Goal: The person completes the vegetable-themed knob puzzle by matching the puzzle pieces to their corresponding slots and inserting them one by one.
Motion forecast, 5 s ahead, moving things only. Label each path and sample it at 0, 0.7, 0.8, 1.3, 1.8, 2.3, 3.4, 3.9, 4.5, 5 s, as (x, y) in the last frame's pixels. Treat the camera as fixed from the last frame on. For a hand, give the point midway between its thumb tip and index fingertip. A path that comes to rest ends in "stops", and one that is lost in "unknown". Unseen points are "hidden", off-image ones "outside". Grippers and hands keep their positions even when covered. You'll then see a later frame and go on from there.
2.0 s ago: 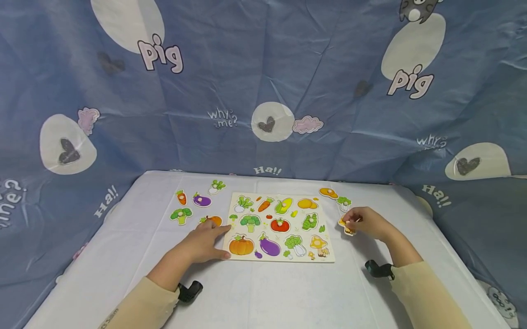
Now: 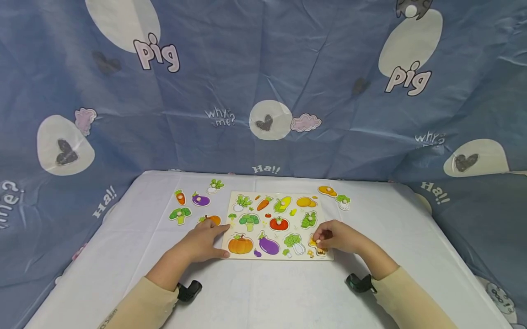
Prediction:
green and white cabbage puzzle piece: (343, 202) (343, 202) (343, 202) (343, 202) (343, 202) (343, 202) (343, 203) (344, 206) (342, 214) (339, 219)
right hand: (311, 243) (310, 244) (310, 244) (319, 233) (329, 216) (335, 202) (337, 202) (339, 206) (337, 214) (333, 219)

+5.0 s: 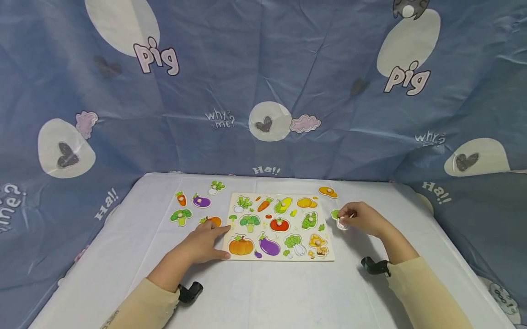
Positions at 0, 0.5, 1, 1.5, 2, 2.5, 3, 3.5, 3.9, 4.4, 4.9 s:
green and white cabbage puzzle piece: (339, 219) (328, 225) (313, 233) (300, 240) (296, 243) stops
right hand: (333, 220) (322, 226) (308, 233) (296, 241) (291, 245) (289, 245) (290, 244) (304, 225) (315, 206) (323, 192) (322, 190)

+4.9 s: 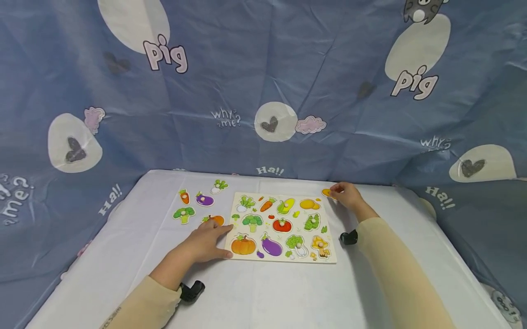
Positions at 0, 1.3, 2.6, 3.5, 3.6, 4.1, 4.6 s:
orange-brown potato puzzle piece: (331, 194) (323, 198) (310, 204) stops
right hand: (325, 192) (318, 196) (303, 203) (306, 203) (308, 203) (317, 210) (322, 221)

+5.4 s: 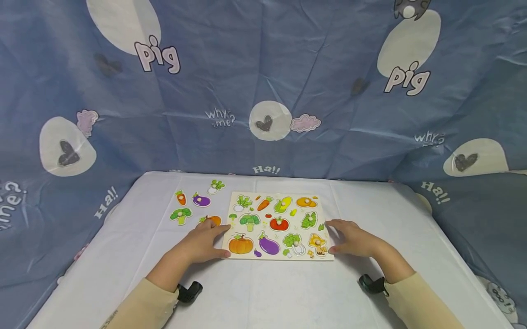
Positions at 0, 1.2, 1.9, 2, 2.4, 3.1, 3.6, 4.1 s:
orange pumpkin puzzle piece: (211, 221) (211, 221) (211, 222) (211, 221) (212, 224) (211, 223) (220, 230) (234, 241)
left hand: (224, 241) (210, 233) (207, 225) (207, 225) (207, 226) (205, 225) (213, 231) (226, 240)

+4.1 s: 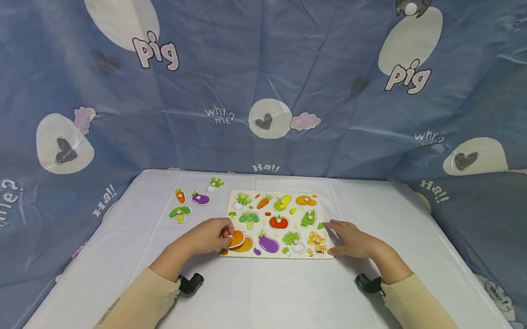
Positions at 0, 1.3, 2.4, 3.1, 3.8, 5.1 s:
green broccoli puzzle piece: (179, 213) (179, 213) (179, 213) (180, 213) (181, 215) (224, 213)
left hand: (225, 239) (233, 241) (181, 209) (176, 213) (177, 215) (220, 212)

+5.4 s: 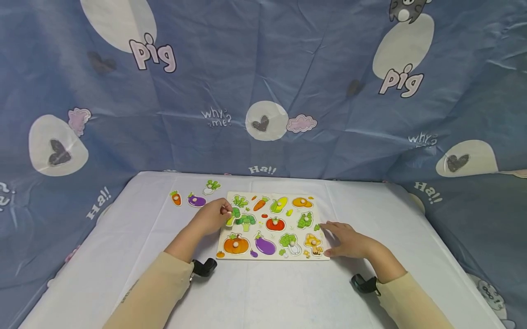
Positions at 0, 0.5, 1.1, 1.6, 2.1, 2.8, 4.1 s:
green broccoli puzzle piece: (231, 215) (244, 219) stops
left hand: (226, 213) (238, 218) (241, 220) (239, 218) (217, 206) (191, 198) (192, 201)

